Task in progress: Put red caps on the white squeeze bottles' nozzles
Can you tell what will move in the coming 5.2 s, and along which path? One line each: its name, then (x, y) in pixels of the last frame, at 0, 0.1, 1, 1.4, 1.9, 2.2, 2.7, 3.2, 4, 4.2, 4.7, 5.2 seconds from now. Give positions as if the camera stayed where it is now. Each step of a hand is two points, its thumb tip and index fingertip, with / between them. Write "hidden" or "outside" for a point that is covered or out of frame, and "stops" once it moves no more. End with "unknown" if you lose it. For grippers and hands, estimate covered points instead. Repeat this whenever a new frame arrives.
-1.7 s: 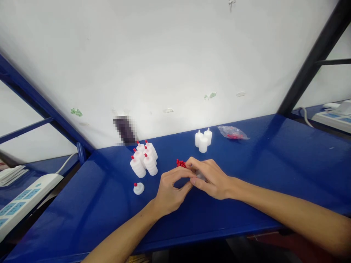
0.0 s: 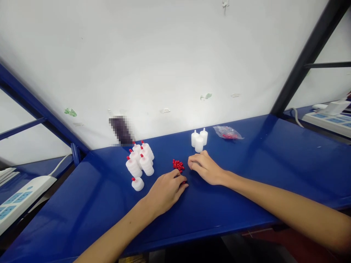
stack of white nozzle tops: (199, 145) (199, 145) (199, 145) (199, 145) (199, 145) (199, 145) (198, 144) (199, 144) (196, 164) (195, 167) (191, 173) (194, 175)
white nozzle top: hidden hidden hidden (159, 179) (137, 181) stops
left hand: (186, 184)/(188, 182) (187, 181)/(190, 181) (192, 180)/(195, 178) (152, 178)/(152, 181) (136, 177)/(133, 176) (158, 193)/(161, 193) (178, 188)/(177, 193) (176, 174)/(178, 174) (184, 181)/(188, 181) (176, 168)/(182, 161) (183, 174)/(185, 172) (189, 179)/(193, 177)
right hand: (190, 162)/(194, 171) (193, 163)/(197, 173) (184, 178)/(190, 183) (184, 168)/(185, 175) (209, 141)/(205, 136) (206, 131)/(206, 126) (198, 132)/(197, 131) (198, 136)/(196, 135) (194, 160)/(193, 165) (189, 165)/(184, 164) (182, 172)/(187, 180) (181, 177)/(191, 185)

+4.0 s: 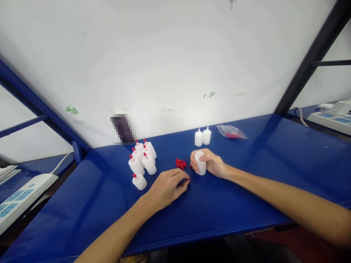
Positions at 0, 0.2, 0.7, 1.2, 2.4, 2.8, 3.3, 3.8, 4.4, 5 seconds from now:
stack of white nozzle tops: (201, 164) (199, 167) (196, 173) (199, 175) (198, 162) (199, 158) (196, 166) (197, 170) hidden hidden
white nozzle top: hidden hidden (193, 171) (197, 175) (135, 179) (135, 179) (135, 179) (135, 179) hidden hidden
white nozzle top: hidden hidden hidden hidden hidden hidden (194, 166) (196, 170) (169, 176) (134, 175)
left hand: (188, 181)/(192, 181) (180, 168)/(186, 160) (188, 174)/(189, 172) (194, 179)/(197, 177) (181, 181)/(184, 174) (184, 168)/(186, 166) (186, 166)/(188, 165) (190, 172)/(192, 173) (165, 169)/(163, 173) (129, 168)/(127, 166)
right hand: (199, 160)/(197, 165) (193, 164)/(188, 164) (187, 172)/(191, 180) (186, 177)/(195, 185) (192, 159)/(190, 160) (194, 158)/(194, 163) (188, 167)/(192, 172) (186, 171)/(193, 176) (189, 165)/(198, 178) (197, 154)/(198, 165)

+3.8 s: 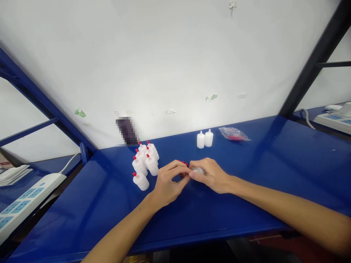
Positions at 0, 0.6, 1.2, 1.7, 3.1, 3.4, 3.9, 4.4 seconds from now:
stack of white nozzle tops: (199, 172) hidden hidden (199, 160) hidden hidden hidden (198, 163)
white nozzle top: (197, 172) (171, 177) (138, 175) stops
white nozzle top: hidden hidden hidden (198, 158) hidden (192, 171) (161, 186) (156, 181)
left hand: (192, 173)/(193, 175) (167, 170)/(166, 174) (133, 169)/(131, 167) (188, 173)/(189, 170) (196, 174)/(198, 175) (187, 175)/(188, 174) (161, 185)/(164, 174) (186, 172)/(189, 169)
right hand: (188, 172)/(195, 178) (191, 167)/(199, 180) (199, 156)/(200, 167) (195, 161)/(192, 160) (190, 171)/(191, 182) (192, 169)/(191, 174) (193, 167)/(189, 164) (190, 165)/(191, 168)

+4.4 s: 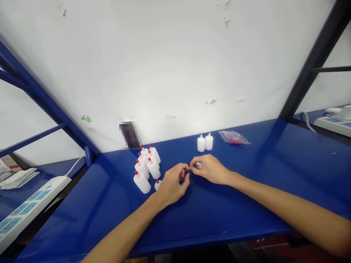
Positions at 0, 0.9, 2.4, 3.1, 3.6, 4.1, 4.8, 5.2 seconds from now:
stack of white nozzle tops: (198, 166) (199, 169) (208, 162) hidden hidden (202, 175) hidden hidden
white nozzle top: (197, 166) (197, 167) (157, 178) stops
left hand: (187, 175)/(189, 172) (186, 170)/(190, 167) (150, 178)/(149, 176) (175, 183)/(178, 178) (178, 174)/(181, 173) (186, 173)/(190, 170) (195, 183)/(200, 182) (187, 177)/(189, 177)
right hand: (190, 168)/(191, 171) (189, 171)/(187, 174) (200, 161)/(197, 162) (198, 163)/(204, 173) (199, 163)/(206, 175) (196, 167)/(191, 167) (194, 182)/(190, 178) (191, 175)/(186, 171)

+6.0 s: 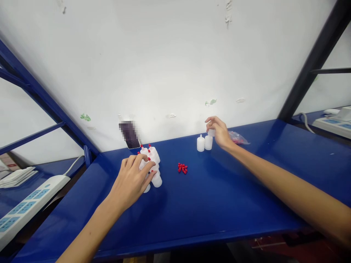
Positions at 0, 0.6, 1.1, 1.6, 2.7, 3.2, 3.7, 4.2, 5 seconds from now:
stack of white nozzle tops: (208, 142) (211, 143) (208, 165) (196, 170) (201, 173) (204, 169) (203, 170) (204, 170) (205, 158)
white nozzle top: hidden hidden (206, 157) (195, 169) (174, 174) (155, 174) stops
left hand: (153, 170)/(154, 165) (189, 191)/(188, 192) (181, 174)/(185, 176) (188, 172)/(190, 171) (169, 172)/(170, 170) (152, 170)/(153, 163) (152, 169)/(150, 168) (150, 166)/(151, 164) (195, 179)/(194, 172)
right hand: (210, 126)/(207, 123) (210, 135)/(207, 133) (200, 160)/(199, 163) (191, 174)/(194, 175) (192, 164)/(200, 176) (198, 162)/(199, 170) (195, 166)/(196, 170) (197, 168)/(198, 170) (199, 160)/(197, 158)

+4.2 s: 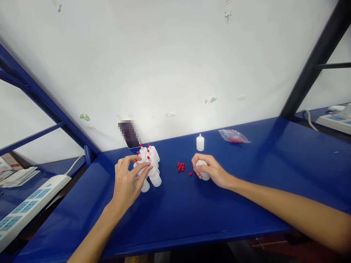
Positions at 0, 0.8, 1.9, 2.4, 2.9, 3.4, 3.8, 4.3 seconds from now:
stack of white nozzle tops: (203, 169) (204, 158) (203, 176) (205, 166) (207, 159) (205, 162) (202, 173) (203, 173)
white nozzle top: hidden (204, 157) (202, 176) (142, 169) hidden hidden hidden hidden
white nozzle top: hidden hidden hidden hidden hidden (203, 159) (201, 172) (203, 173)
left hand: (148, 166)/(149, 164) (194, 179)/(193, 171) (197, 182)/(200, 182) (145, 165)/(143, 164) (160, 172)/(162, 173) (195, 173)/(195, 172) (199, 168)/(196, 168) (200, 173)/(197, 174)
right hand: (196, 168)/(197, 169) (198, 160)/(196, 157) (191, 179)/(202, 182) (190, 169)/(200, 171) (203, 151)/(202, 160) (201, 156)/(199, 162) (200, 169)/(206, 174) (191, 174)/(206, 177)

